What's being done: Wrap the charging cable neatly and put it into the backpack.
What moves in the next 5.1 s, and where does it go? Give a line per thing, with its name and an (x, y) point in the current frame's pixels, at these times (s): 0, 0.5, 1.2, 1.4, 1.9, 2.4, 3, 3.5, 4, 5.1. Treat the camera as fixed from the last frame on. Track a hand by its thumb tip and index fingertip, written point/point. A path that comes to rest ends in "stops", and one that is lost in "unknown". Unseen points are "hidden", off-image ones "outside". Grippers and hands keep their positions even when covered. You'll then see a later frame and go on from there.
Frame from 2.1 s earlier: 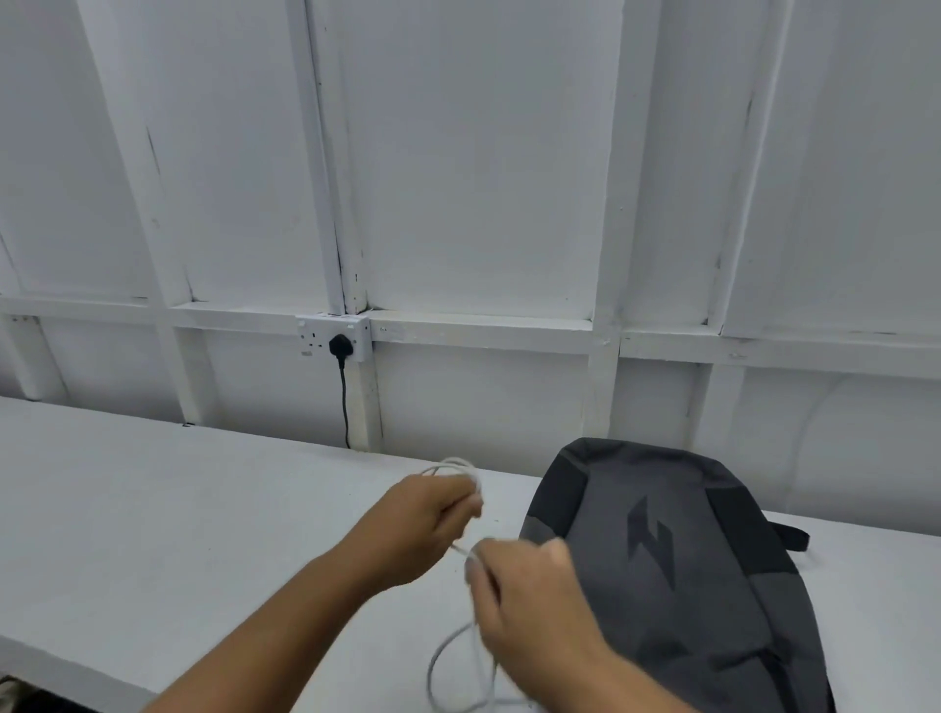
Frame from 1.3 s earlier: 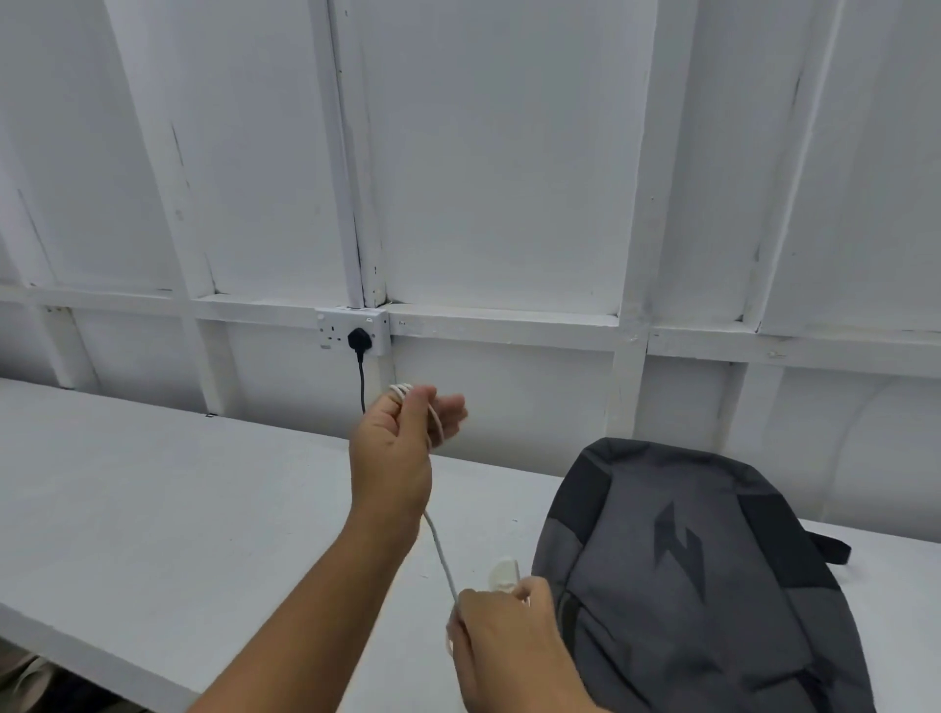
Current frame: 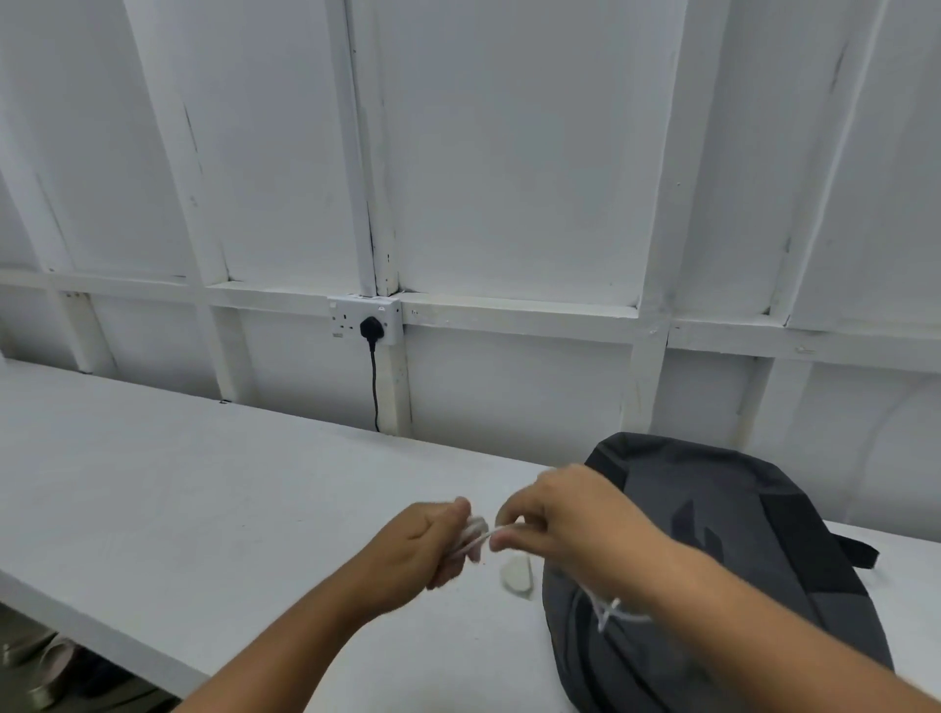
white charging cable: (470, 538) (432, 461) (481, 553) (451, 506) (478, 474) (441, 563) (418, 424) (468, 426) (475, 576) (515, 603)
left hand: (468, 498)/(474, 561) (401, 414)/(433, 422) (479, 551)/(464, 603) (420, 455)/(455, 487) (480, 471)/(487, 500) (446, 491)/(441, 547) (391, 378)/(438, 398) (474, 435)/(484, 463) (478, 479)/(462, 573) (514, 543)/(526, 567)
right hand: (479, 537)/(493, 527) (449, 569)/(460, 594) (524, 546)/(512, 548) (493, 576)/(490, 598) (476, 535)/(499, 569) (491, 510)/(500, 502) (449, 514)/(443, 527) (475, 518)/(462, 508) (449, 539)/(461, 525) (504, 489)/(524, 509)

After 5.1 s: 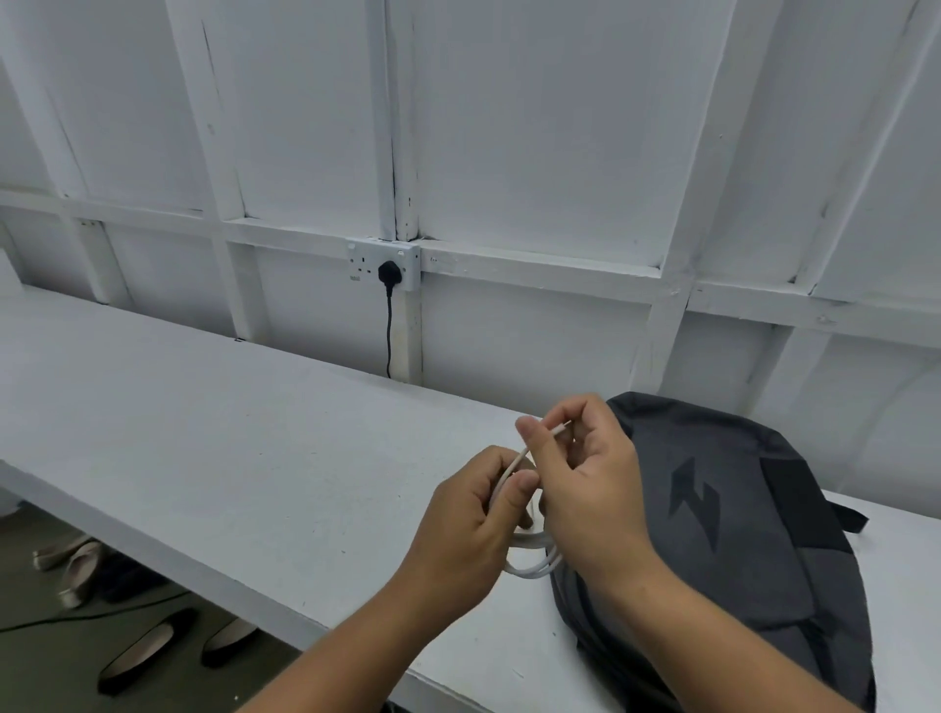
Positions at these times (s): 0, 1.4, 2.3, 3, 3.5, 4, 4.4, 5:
white charging cable: (529, 522) (524, 471) (534, 477) (522, 481) (524, 481) (525, 492) (541, 482) (550, 473)
left hand: (532, 469)/(540, 494) (490, 403)/(529, 403) (516, 429)/(522, 464) (503, 431)/(494, 457) (505, 433)/(507, 476) (505, 448)/(516, 484) (521, 444)/(536, 478) (490, 485)/(509, 481)
right hand: (525, 421)/(544, 438) (548, 414)/(559, 427) (537, 424)/(551, 419) (530, 465)/(524, 449) (529, 469)/(513, 448) (506, 485)/(508, 444) (544, 450)/(525, 455) (566, 441)/(549, 435)

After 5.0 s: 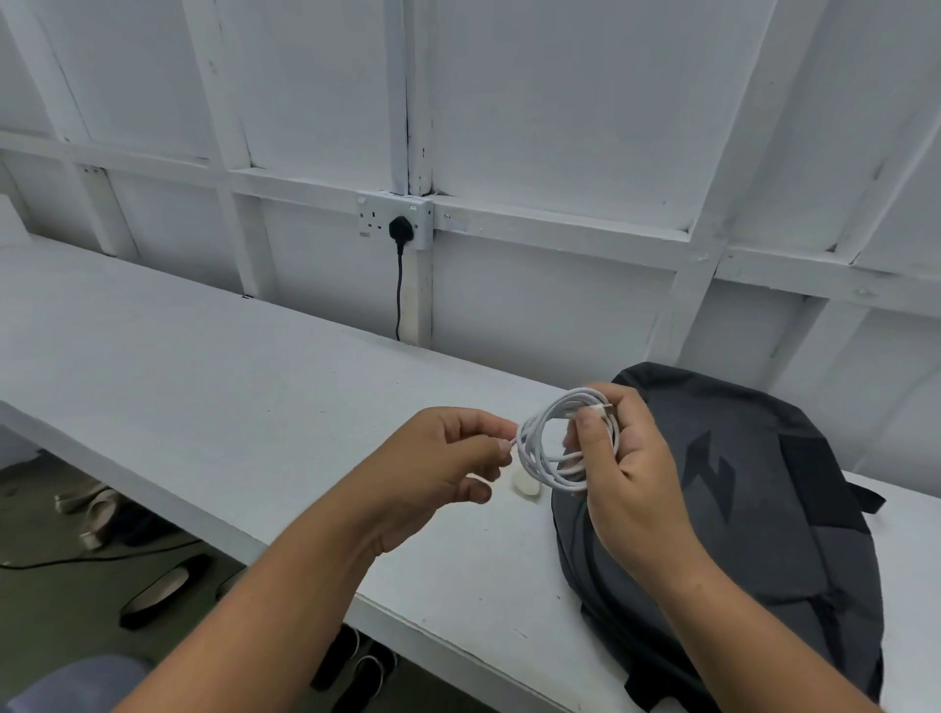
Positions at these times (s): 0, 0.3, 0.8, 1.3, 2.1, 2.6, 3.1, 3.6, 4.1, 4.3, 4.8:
white charging cable: (568, 440) (569, 443) (571, 433) (543, 443) (449, 451) (445, 482) (455, 476) (473, 487) (457, 458) (457, 462) (468, 473)
white charger adapter: (526, 484) (526, 484) (526, 484) (526, 484) (526, 484) (526, 484) (520, 477) (468, 457) (454, 456) (456, 458) (470, 472)
left hand: (504, 449)/(524, 446) (474, 414)/(513, 413) (542, 462)/(545, 440) (533, 413)/(567, 423) (431, 399)/(456, 433) (430, 441)/(441, 477) (435, 442)/(452, 471) (460, 449)/(475, 463) (427, 425)/(463, 438) (434, 430)/(466, 443) (450, 442)/(474, 464)
right hand: (586, 407)/(569, 400) (583, 412)/(565, 399) (582, 397)/(559, 394) (559, 417)/(555, 394) (464, 432)/(460, 420) (501, 452)/(509, 424) (523, 477)/(508, 457) (462, 452)/(460, 432) (445, 448)/(445, 429) (446, 450)/(446, 432) (464, 483)/(485, 431)

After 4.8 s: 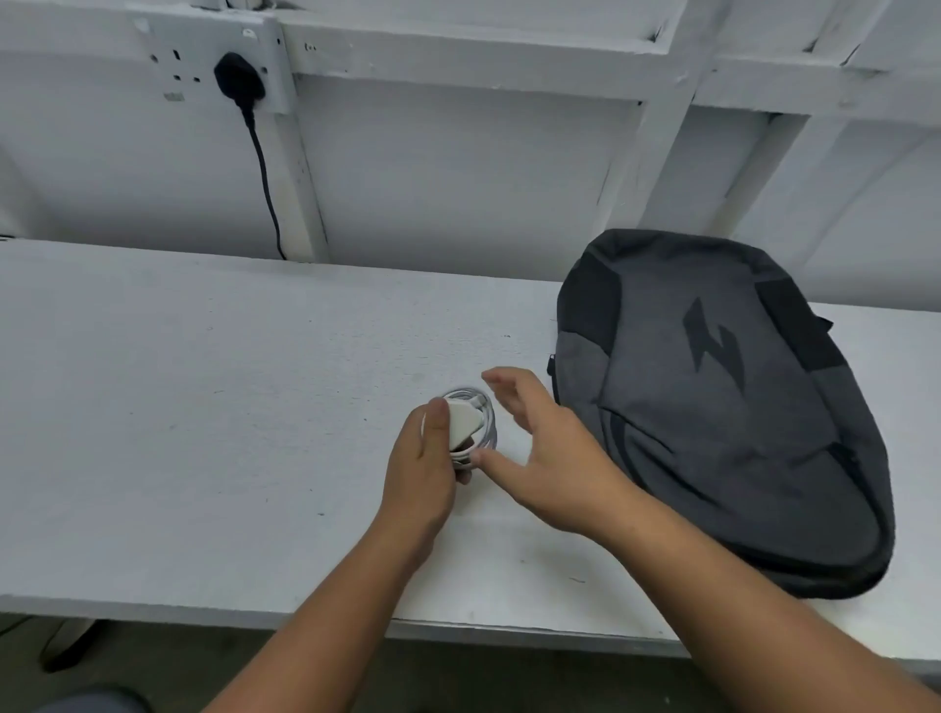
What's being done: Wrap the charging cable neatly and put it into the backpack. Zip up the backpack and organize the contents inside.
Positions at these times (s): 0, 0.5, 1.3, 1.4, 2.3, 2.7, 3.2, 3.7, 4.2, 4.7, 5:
white charging cable: (463, 428) (600, 470) (737, 395) (736, 396) (724, 400) (758, 410) hidden hidden hidden hidden hidden
white charger adapter: (462, 423) (584, 461) hidden hidden hidden hidden hidden hidden hidden hidden hidden
dark grey backpack: (720, 404) (720, 404) (721, 418) (730, 414) (731, 411) (741, 414) (716, 414) (697, 409) (695, 416) (688, 413) (676, 418)
left hand: (432, 398)/(464, 411) (567, 438)/(596, 447) (715, 376)/(680, 361) (711, 385)/(670, 367) (709, 369)/(682, 361) (748, 452)/(741, 424) (545, 425)/(552, 415) (561, 356)/(560, 341) (551, 360)/(552, 367) (546, 359)/(535, 363) (530, 370)/(525, 368)
right hand: (474, 450)/(480, 375) (820, 553)/(753, 503) (909, 299)/(861, 298) (909, 351)/(861, 340) (925, 316)/(887, 310) (920, 348)/(884, 335) (845, 571)/(779, 529) (897, 393)/(815, 317) (820, 345)/(750, 313) (809, 366)/(769, 325) (816, 390)/(776, 340)

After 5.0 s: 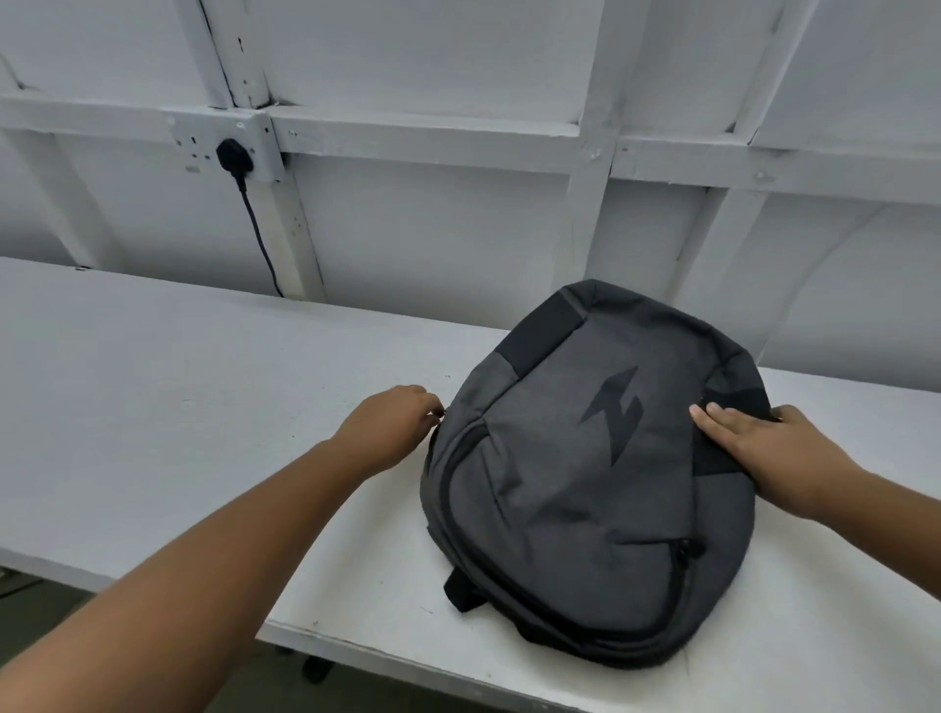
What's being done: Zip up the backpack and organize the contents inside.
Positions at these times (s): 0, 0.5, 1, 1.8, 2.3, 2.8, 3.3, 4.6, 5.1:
dark grey backpack: (594, 470) (578, 457) (559, 462) (572, 448) (580, 437) (573, 442) (564, 439) (599, 505) (600, 502)
left hand: (435, 405)/(439, 405) (396, 423)/(401, 424) (353, 440)/(359, 453) (346, 451)/(348, 451) (369, 488)/(366, 504) (401, 524)/(406, 520) (479, 562)/(481, 572) (449, 525)/(465, 523) (489, 493)/(475, 451)
right hand: (736, 456)/(696, 401) (729, 483)/(720, 434) (713, 583)/(631, 467) (627, 556)/(601, 461) (571, 542)/(582, 451) (622, 592)/(597, 479) (627, 571)/(602, 499) (498, 531)/(488, 536) (747, 505)/(733, 507)

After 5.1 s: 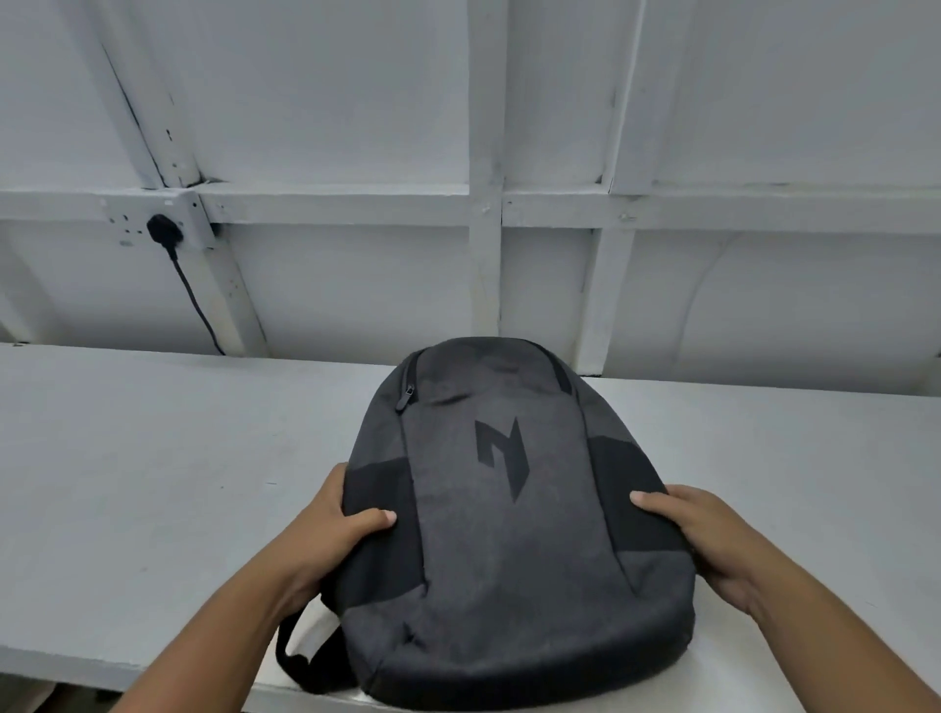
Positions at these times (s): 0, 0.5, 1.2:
dark grey backpack: (512, 517) (552, 425) (553, 293)
left hand: (395, 517)/(384, 478) (450, 440)/(422, 377) (473, 329)/(442, 298)
right hand: (629, 502)/(623, 507) (678, 469)/(680, 429) (638, 362)/(662, 343)

